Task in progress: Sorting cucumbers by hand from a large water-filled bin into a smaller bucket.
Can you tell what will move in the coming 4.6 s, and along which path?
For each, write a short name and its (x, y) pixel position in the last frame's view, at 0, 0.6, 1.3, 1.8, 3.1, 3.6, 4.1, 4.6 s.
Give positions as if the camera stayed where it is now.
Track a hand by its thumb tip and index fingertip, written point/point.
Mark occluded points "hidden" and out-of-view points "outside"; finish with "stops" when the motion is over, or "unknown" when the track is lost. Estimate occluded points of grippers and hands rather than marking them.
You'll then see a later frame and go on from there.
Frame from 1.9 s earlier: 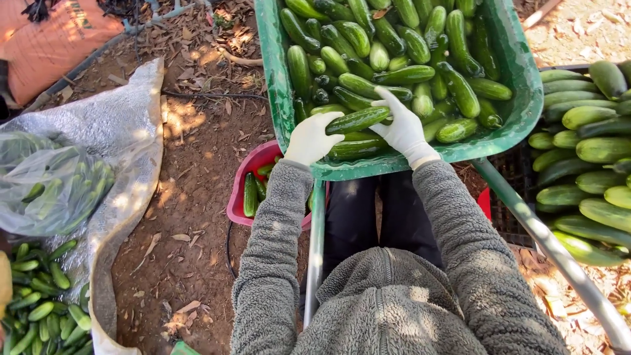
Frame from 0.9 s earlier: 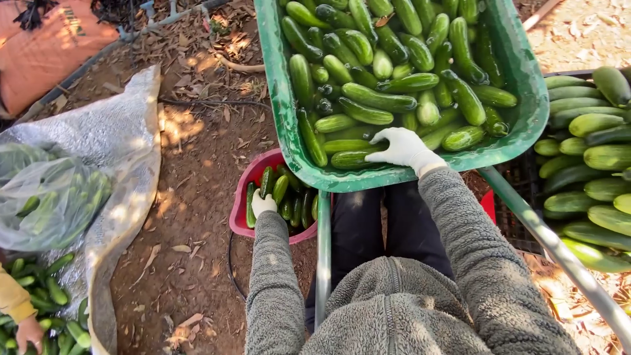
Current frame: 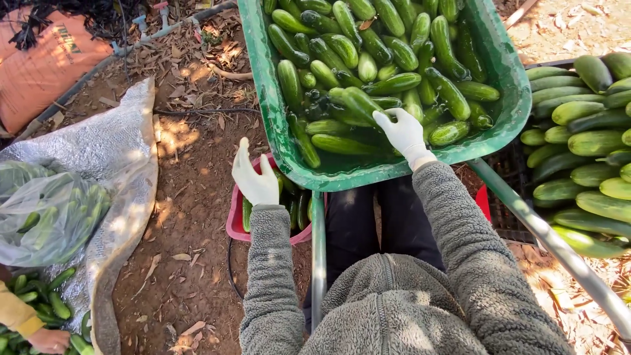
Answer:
green cucumber with a pale side: hidden (413, 139) (413, 139) (371, 150) stops
left hand: (261, 154)/(243, 138) (358, 153)/(355, 133) (362, 142)/(360, 131) (347, 133)/(344, 127) (354, 157)/(356, 149) (365, 150)/(354, 145) (360, 157)/(359, 147) (355, 142)/(351, 148)
right hand: (371, 115)/(382, 113) (409, 100)/(409, 86) (434, 99)/(448, 98) (385, 152)/(386, 136) (375, 152)/(389, 140) (376, 154)/(379, 135) (375, 144)/(381, 135) (373, 148)/(385, 130)

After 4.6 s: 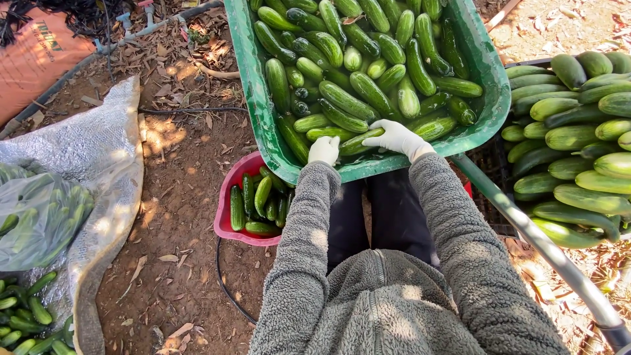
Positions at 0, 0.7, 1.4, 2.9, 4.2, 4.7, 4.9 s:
left hand: (343, 138)/(338, 145) (347, 142)/(345, 142) (342, 143)/(341, 141) (347, 138)/(345, 140) (352, 153)/(353, 142) (355, 142)/(347, 142) (358, 135)/(352, 141)
right hand: (360, 144)/(371, 127) (364, 135)/(375, 123) (366, 150)/(374, 126) (389, 135)/(383, 123) (366, 143)/(379, 133) (369, 136)/(380, 119) (373, 130)/(379, 110)

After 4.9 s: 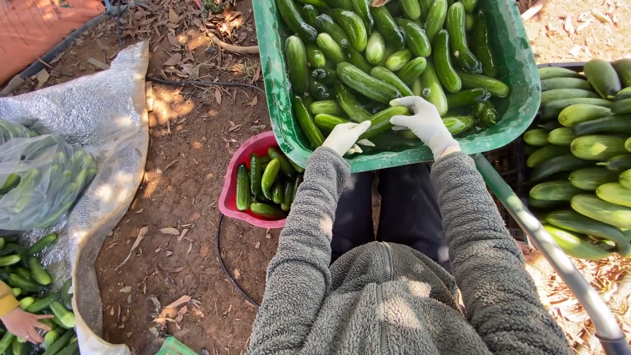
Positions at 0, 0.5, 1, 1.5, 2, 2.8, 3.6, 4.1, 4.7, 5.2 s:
green cucumber with a pale side: (381, 121) (288, 84) (261, 180) (298, 182) (303, 184) hidden (302, 186) stops
short plump green cucumber: (456, 125) (456, 125) (456, 125) (456, 125) (456, 125) (419, 137) (403, 134) (401, 129) stops
left hand: (371, 123)/(364, 128) (283, 111)/(281, 104) (263, 198)/(261, 195) (302, 187)/(295, 180) (300, 185)/(294, 182) (360, 149)/(359, 130) (386, 141)/(386, 124) (387, 147)/(382, 121) (390, 142)/(384, 124) (381, 145)/(381, 124)
right hand: (388, 119)/(396, 99) (430, 88)/(431, 82) (415, 93)/(417, 85) (455, 89)/(452, 79) (468, 106)/(468, 101) (401, 140)/(423, 128) (398, 119)/(403, 119) (403, 130)/(411, 119) (403, 128)/(407, 123) (408, 130)/(408, 118)

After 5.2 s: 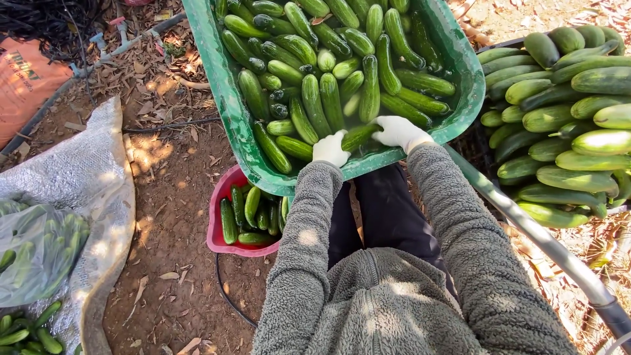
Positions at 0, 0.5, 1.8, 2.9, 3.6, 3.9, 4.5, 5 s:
short plump green cucumber: (360, 136) (355, 136) (353, 129) (253, 199) (272, 206) (273, 206) (272, 211) (271, 216)
left hand: (351, 152)/(347, 132) (351, 145)/(345, 129) (356, 142)/(343, 124) (265, 205)/(254, 206) (282, 216)/(266, 214) (285, 216)/(263, 212) (280, 173)/(273, 181) (322, 142)/(321, 132)
right hand: (371, 134)/(370, 123) (367, 130)/(372, 126) (362, 127)/(356, 114) (361, 118)/(358, 109) (377, 99)/(376, 92) (376, 103)/(377, 95) (375, 85)/(386, 89) (342, 97)/(340, 86)

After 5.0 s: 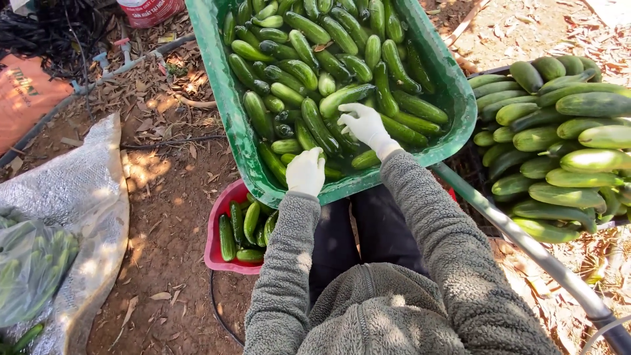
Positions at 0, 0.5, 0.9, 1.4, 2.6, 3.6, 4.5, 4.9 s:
long glossy green cucumber: (368, 159) (368, 159) (368, 159) (368, 159) (340, 169) stops
left hand: (322, 159)/(321, 150) (339, 172)/(338, 172) (333, 174)/(331, 173) (317, 163)/(312, 163) (334, 176)/(333, 164) (334, 171)/(335, 165) (323, 167)/(327, 161) (332, 171)/(329, 168)
right hand: (342, 118)/(340, 108) (375, 110)/(391, 100) (366, 119)/(382, 114) (371, 126)/(375, 116) (347, 165)/(361, 159) (347, 156)/(361, 157) (352, 151)/(358, 153) (349, 154)/(356, 155)

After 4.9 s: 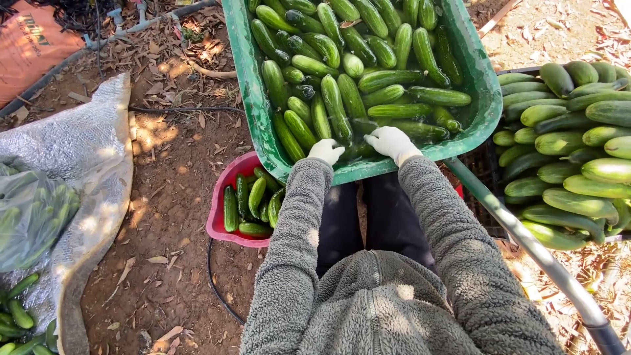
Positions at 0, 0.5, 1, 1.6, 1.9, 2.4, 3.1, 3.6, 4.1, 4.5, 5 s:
long glossy green cucumber: (356, 150) (359, 151) (356, 152) (355, 154) (360, 152) (361, 146) (368, 122) (198, 155) (252, 201) (260, 196) (267, 198)
left hand: (343, 151)/(340, 148) (350, 158)/(346, 151) (345, 157)/(342, 149) (336, 150)/(335, 152) (347, 157)/(339, 152) (352, 160)/(339, 151) (361, 148)/(352, 133) (218, 179)/(216, 170) (250, 224)/(238, 229) (268, 214)/(255, 212) (268, 212)/(254, 212)
right hand: (363, 135)/(369, 138) (364, 137)/(372, 137) (359, 144)/(371, 139) (357, 151)/(375, 137) (365, 139)/(386, 135) (357, 135)/(370, 138) (399, 94)/(384, 100) (383, 107)/(373, 111) (376, 109)/(367, 113) (377, 105)/(371, 110) (383, 105)/(379, 105)

